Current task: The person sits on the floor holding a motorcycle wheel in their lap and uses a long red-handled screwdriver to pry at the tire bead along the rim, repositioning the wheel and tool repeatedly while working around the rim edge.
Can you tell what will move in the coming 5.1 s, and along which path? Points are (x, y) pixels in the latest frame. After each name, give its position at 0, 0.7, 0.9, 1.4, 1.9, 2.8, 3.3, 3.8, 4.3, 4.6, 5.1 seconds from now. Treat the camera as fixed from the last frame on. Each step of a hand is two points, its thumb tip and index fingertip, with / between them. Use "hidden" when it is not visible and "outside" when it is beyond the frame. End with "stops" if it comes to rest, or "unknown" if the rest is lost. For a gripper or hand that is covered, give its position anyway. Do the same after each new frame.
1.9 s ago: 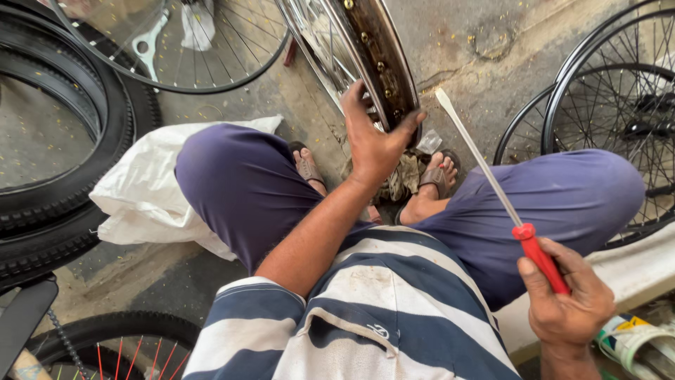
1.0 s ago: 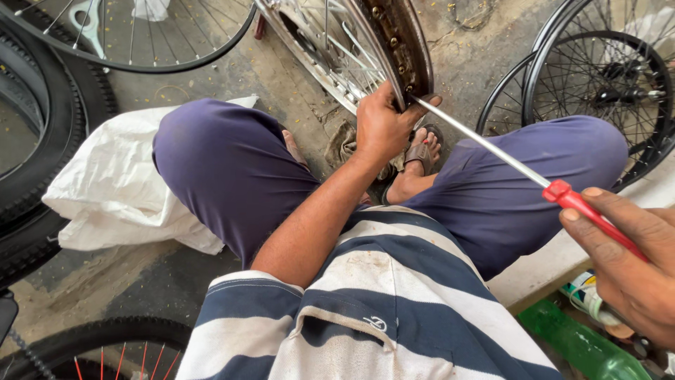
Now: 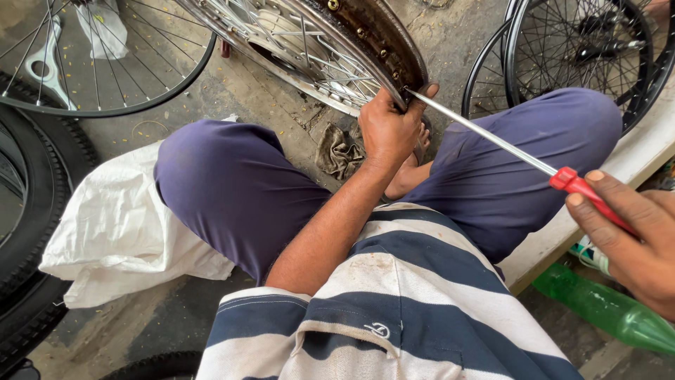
chrome spoked motorcycle wheel: (316, 40) (311, 46) (311, 43) (304, 26) (307, 21) (313, 20) (312, 32) (309, 26) (311, 32) (319, 32) (314, 25)
long red-handled screwdriver: (524, 156) (507, 164) (510, 154) (496, 156) (501, 145) (498, 135) (497, 140) (492, 142) (479, 137) (492, 135) (489, 121)
left hand: (433, 90)/(414, 94) (426, 96)/(410, 98) (425, 89)/(408, 95) (424, 82)/(406, 88) (424, 75)/(407, 83) (428, 70)/(412, 78) (424, 74)/(403, 85) (420, 73)/(406, 82) (412, 75)/(396, 84) (416, 74)/(399, 78) (410, 66)/(391, 78)
right hand: (607, 236)/(583, 202) (553, 199)/(555, 175) (548, 173)/(541, 178) (533, 210)/(527, 189) (548, 189)/(545, 165) (539, 168)/(546, 180) (537, 187)/(535, 156) (533, 180)/(522, 178) (523, 180)/(524, 168) (522, 158)/(523, 152) (542, 150)/(527, 128)

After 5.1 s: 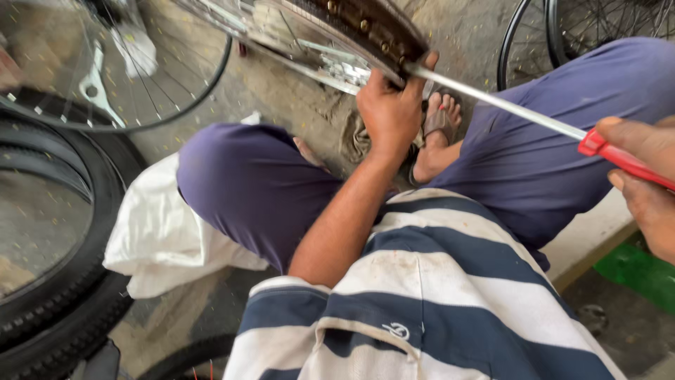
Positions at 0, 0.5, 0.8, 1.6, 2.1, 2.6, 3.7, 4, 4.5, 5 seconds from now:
chrome spoked motorcycle wheel: (311, 30) (299, 8) (304, 10) (315, 4) outside (345, 7) outside outside outside outside
long red-handled screwdriver: (543, 120) (544, 114) (543, 117) (536, 95) (557, 91) (584, 82) outside outside outside (568, 125)
left hand: (432, 62)/(410, 77) (435, 50)/(419, 53) (435, 47)/(418, 55) (437, 33)/(421, 45) (447, 22)/(425, 42) (448, 28)/(431, 35) (433, 19)/(442, 1) outside outside (428, 42)/(420, 27)
right hand: (625, 157)/(600, 128) (629, 162)/(612, 127) (610, 157)/(621, 194) (591, 146)/(617, 154) (615, 139)/(626, 132) (643, 134)/(627, 85) (560, 33)/(560, 6) (557, 20)/outside (565, 51)/(573, 17) (605, 181)/(618, 148)

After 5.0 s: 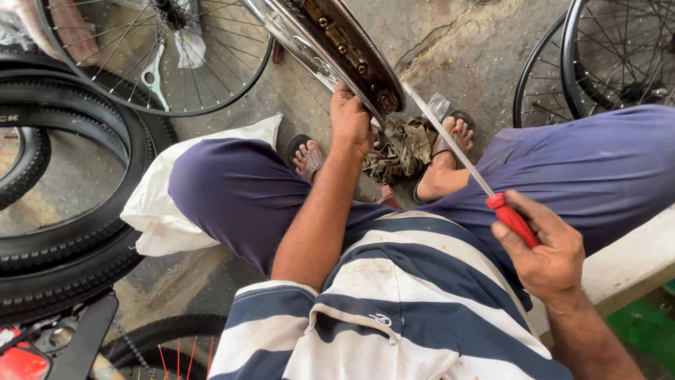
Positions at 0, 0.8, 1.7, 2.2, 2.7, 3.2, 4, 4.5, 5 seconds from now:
long red-handled screwdriver: (471, 169) (448, 150) (444, 152) (445, 146) (444, 150) (444, 158) (445, 148) (444, 151) (450, 151)
left hand: (373, 84)/(368, 71) (366, 73)/(358, 55) (358, 69)/(360, 57) (355, 61)/(361, 48) (356, 64)/(363, 55) (353, 66)/(363, 63) (351, 67)/(361, 65) (352, 64)/(361, 62) (349, 62)/(362, 59)
right hand: (500, 226)/(512, 196) (484, 198)/(491, 177) (476, 196)/(488, 169) (483, 193)/(491, 168) (482, 194)/(487, 171) (479, 202)/(482, 174) (481, 192)/(484, 164) (480, 190)/(483, 165) (480, 190)/(477, 168)

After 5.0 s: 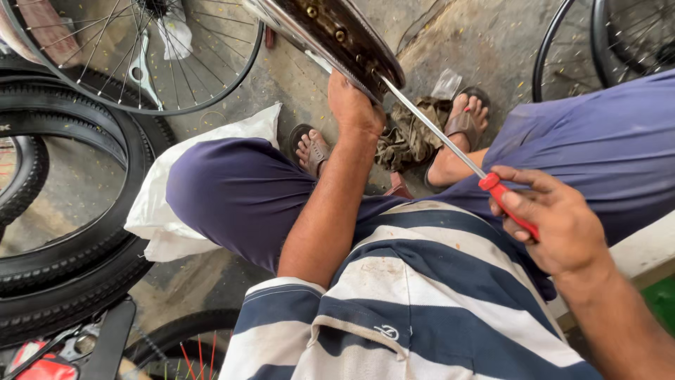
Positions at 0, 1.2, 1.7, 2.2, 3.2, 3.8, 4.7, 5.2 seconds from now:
chrome spoked motorcycle wheel: (329, 34) (331, 44) (337, 48) (318, 28) (308, 11) (298, 30) (278, 52) (274, 53)
long red-handled screwdriver: (461, 156) (454, 155) (454, 154) (497, 149) (462, 122) (463, 133) (412, 171) (411, 170)
left hand: (342, 55)/(357, 50) (343, 61)/(358, 55) (344, 62)/(358, 57) (328, 56)/(343, 57) (318, 30)/(337, 34) (312, 41)/(333, 40) (299, 67)/(320, 57) (297, 68)/(320, 58)
right hand: (497, 202)/(493, 175) (497, 202)/(499, 173) (491, 209)/(492, 178) (525, 217)/(543, 187) (510, 183)/(521, 144) (522, 191)/(526, 152) (463, 230)/(465, 198) (466, 234)/(459, 188)

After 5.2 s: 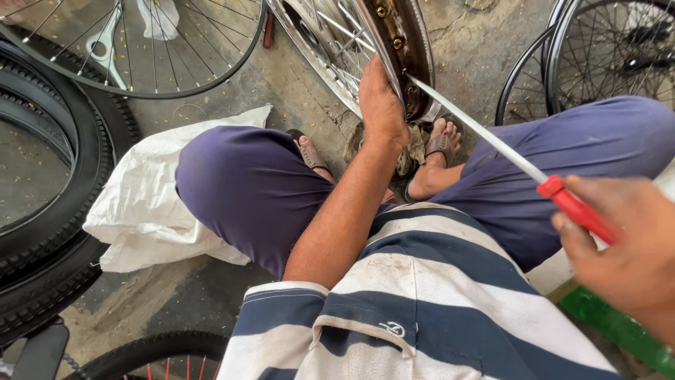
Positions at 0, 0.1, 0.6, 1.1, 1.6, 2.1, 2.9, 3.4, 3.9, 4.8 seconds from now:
chrome spoked motorcycle wheel: (353, 40) (355, 41) (359, 48) (354, 45) (354, 49) (354, 48) (357, 48) (367, 50) (372, 50) (365, 9)
long red-handled screwdriver: (512, 155) (503, 154) (508, 167) (513, 166) (504, 162) (520, 167) (508, 165) (514, 166) (508, 162) (506, 140)
left hand: (377, 57)/(396, 53) (378, 61)/(395, 55) (376, 67)/(392, 62) (375, 63)/(393, 65) (374, 62)/(391, 66) (380, 69)/(395, 62) (381, 73)/(397, 72) (384, 74)/(400, 71) (387, 72)/(401, 70) (353, 28)/(346, 16)
right hand: (567, 210)/(572, 168) (566, 205)/(568, 172) (559, 210)/(544, 190) (557, 222)/(564, 194) (557, 221)/(560, 194) (564, 212)/(566, 182) (553, 227)/(558, 190) (567, 214)/(561, 180) (555, 214)/(553, 187) (540, 196)/(546, 167)

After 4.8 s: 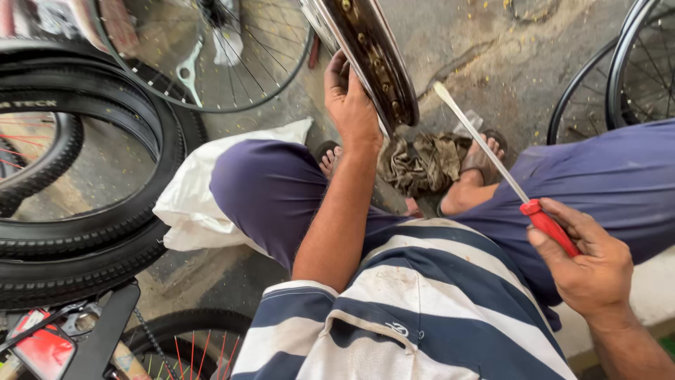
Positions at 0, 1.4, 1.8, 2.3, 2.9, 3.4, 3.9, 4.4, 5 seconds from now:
chrome spoked motorcycle wheel: (364, 47) (373, 50) (373, 49) (353, 43) (335, 32) (340, 36) (337, 34) stops
long red-handled screwdriver: (504, 173) (501, 184) (498, 184) (494, 182) (492, 175) (511, 169) (505, 181) (505, 185) (513, 175)
left hand: (352, 65)/(348, 54) (403, 86)/(400, 79) (411, 82)/(404, 74) (415, 83)/(408, 77) (413, 85)/(412, 85) (414, 84)/(416, 84) stops
right hand: (536, 235)/(547, 205) (526, 239)/(542, 211) (525, 240)/(540, 211) (526, 235)/(531, 207) (533, 223)/(544, 199) (544, 231)/(549, 196) (542, 219)/(550, 192) (540, 237)/(556, 202) (546, 216)/(551, 193)

